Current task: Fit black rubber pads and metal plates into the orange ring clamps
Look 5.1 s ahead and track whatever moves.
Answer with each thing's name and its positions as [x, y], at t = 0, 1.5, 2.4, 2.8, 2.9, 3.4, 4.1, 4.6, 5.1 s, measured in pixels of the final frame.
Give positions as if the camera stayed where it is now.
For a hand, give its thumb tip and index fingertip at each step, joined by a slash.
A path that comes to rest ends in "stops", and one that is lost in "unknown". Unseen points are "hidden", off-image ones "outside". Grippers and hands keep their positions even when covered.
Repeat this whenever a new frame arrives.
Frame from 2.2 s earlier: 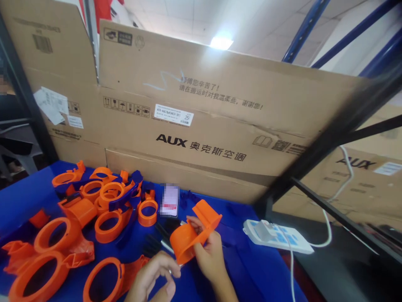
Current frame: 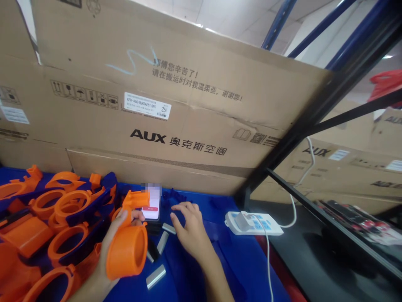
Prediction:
orange ring clamp: [128, 239] [142, 255] [141, 254] [143, 249] [142, 250] [142, 254] [144, 258] [146, 260] [141, 259]
metal plate: [169, 228] [170, 207] [169, 207] [167, 207] [167, 207] [169, 214] [169, 219] [161, 219] [158, 214]
left hand: [132, 210]/[140, 215] [144, 219]/[150, 219] [144, 219]/[148, 218] [144, 217]/[150, 223] [144, 218]/[149, 227] [147, 222]/[146, 225] [153, 226]/[155, 222] [154, 229]/[157, 222] [149, 224]/[154, 225]
right hand: [173, 214]/[170, 210] [176, 207]/[176, 207] [175, 208]/[175, 210] [171, 210]/[172, 213] [172, 210]/[172, 212] [170, 216]/[169, 223] [171, 220]/[172, 231] [166, 222]/[167, 228] [170, 218]/[171, 226]

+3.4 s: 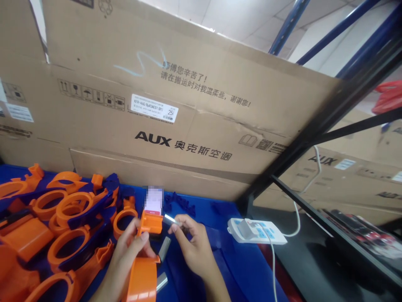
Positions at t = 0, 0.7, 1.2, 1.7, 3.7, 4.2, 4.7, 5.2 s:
orange ring clamp: [144, 262] [146, 266] [148, 268] [143, 267] [153, 270] [141, 273] [143, 275] [143, 275]
metal plate: [172, 221] [173, 225] [165, 225] [161, 220] [158, 224] [147, 223] [149, 227] [149, 229]
left hand: [150, 228]/[148, 231] [155, 232]/[157, 228] [157, 235]/[159, 227] [152, 230]/[157, 231] [159, 235]/[161, 227] [147, 223]/[148, 251] [151, 226]/[147, 253] [152, 228]/[148, 253]
right hand: [174, 222]/[172, 229] [175, 226]/[175, 238] [169, 228]/[170, 235] [174, 225]/[174, 233] [169, 232]/[165, 219] [172, 230]/[163, 220] [184, 223]/[184, 216] [185, 224]/[187, 216]

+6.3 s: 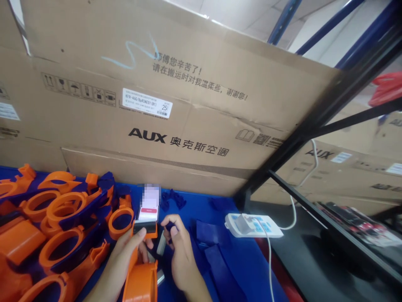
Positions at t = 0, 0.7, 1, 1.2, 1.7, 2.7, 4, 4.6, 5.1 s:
metal plate: [145, 226] [143, 224] [142, 225] [138, 222] [141, 224] hidden [140, 225] [144, 226] [144, 229]
small blue plastic cap: [168, 228] [160, 227] [164, 231] [167, 234] [174, 241] [158, 230] [158, 227] [158, 231] [158, 234]
left hand: [146, 226]/[151, 244] [144, 223]/[148, 243] [144, 224]/[149, 241] [142, 223]/[145, 236] [144, 224]/[148, 243] unknown
right hand: [172, 224]/[161, 225] [159, 228]/[157, 216] [173, 216]/[169, 216] [168, 236]/[168, 234] [166, 243]/[169, 245] [160, 236]/[153, 223] [160, 231]/[159, 212] [158, 240]/[156, 220] [162, 243]/[155, 225]

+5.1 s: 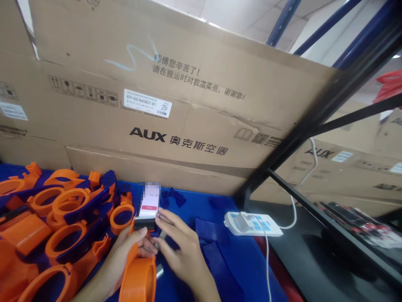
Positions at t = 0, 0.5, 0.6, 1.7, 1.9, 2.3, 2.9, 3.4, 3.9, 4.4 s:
orange ring clamp: [138, 268] [136, 268] [137, 267] [137, 268] [136, 274] [140, 273] [143, 272] [145, 270] [142, 262] [145, 259]
metal plate: [144, 224] [144, 225] [144, 225] [140, 226] [144, 235] [150, 233] [155, 227] [152, 225] hidden hidden
small blue plastic cap: [158, 228] [155, 233] [154, 233] [152, 232] [156, 240] [158, 246] [154, 241] [154, 238] [145, 224] [145, 224]
translucent blue plastic cover: [208, 230] [208, 230] [208, 230] [208, 230] [208, 230] [208, 230] [208, 230] [208, 230] [208, 228] [205, 221]
left hand: [147, 226]/[151, 228] [150, 227]/[151, 228] [149, 227]/[150, 228] [152, 234]/[151, 217] [154, 247]/[155, 211] [152, 246]/[155, 210] [159, 243]/[162, 219] [155, 237]/[157, 217] [149, 225]/[155, 221] [147, 223]/[154, 217]
right hand: [161, 237]/[155, 219] [160, 237]/[152, 222] [159, 237]/[151, 223] [157, 241]/[150, 221] [160, 238]/[155, 218] [159, 246]/[155, 220] [158, 237]/[163, 225] [162, 229]/[160, 212] [201, 220]/[197, 215] [210, 208]/[210, 205]

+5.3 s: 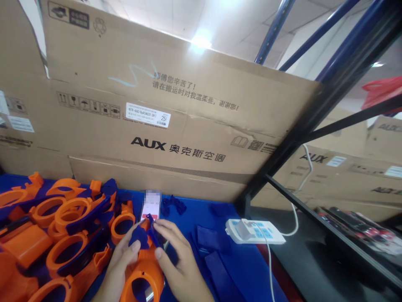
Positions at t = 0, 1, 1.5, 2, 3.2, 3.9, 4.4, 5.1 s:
orange ring clamp: [143, 268] [141, 246] [134, 237] [130, 238] [159, 250] [195, 215] stops
small blue plastic cap: [139, 237] [131, 239] [112, 243] [109, 245] hidden hidden hidden hidden
translucent blue plastic cover: [154, 232] [154, 239] [146, 250] [143, 250] [167, 218] [202, 198] stops
left hand: [140, 236]/[146, 222] [131, 237]/[131, 215] [137, 238]/[129, 212] [134, 237]/[129, 220] [151, 244]/[151, 218] [152, 248]/[161, 236] [154, 249]/[164, 245] [158, 251]/[165, 244]
right hand: [158, 248]/[155, 225] [154, 258]/[156, 230] [145, 270]/[145, 245] [144, 269]/[145, 247] [175, 228]/[171, 220] [203, 210]/[206, 207] [206, 212]/[210, 209] [206, 215]/[206, 209]

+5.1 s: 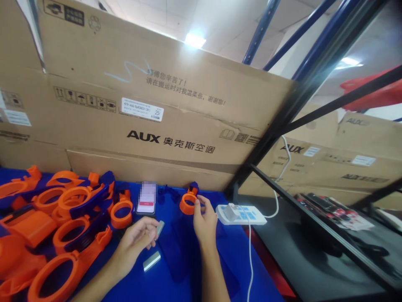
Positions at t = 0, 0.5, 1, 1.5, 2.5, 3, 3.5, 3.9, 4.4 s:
orange ring clamp: [70, 264] [70, 264] [75, 270] [84, 248] [123, 244] [154, 236] [151, 239] stops
orange ring clamp: hidden outside outside outside outside outside [27, 292] [59, 276] [71, 275]
orange ring clamp: [16, 259] [16, 259] [16, 259] [16, 259] [16, 259] [16, 259] [34, 252] [43, 248] [40, 246]
left hand: [155, 227]/[161, 223] [112, 269]/[120, 243] [67, 281]/[78, 256] [81, 262]/[85, 244] [112, 265]/[117, 259] outside/[42, 264] unknown
right hand: [197, 200]/[198, 195] [184, 203]/[181, 197] [184, 204]/[181, 198] [182, 205]/[179, 200] [156, 227]/[154, 208] [169, 212]/[167, 207] [166, 212]/[165, 207] stops

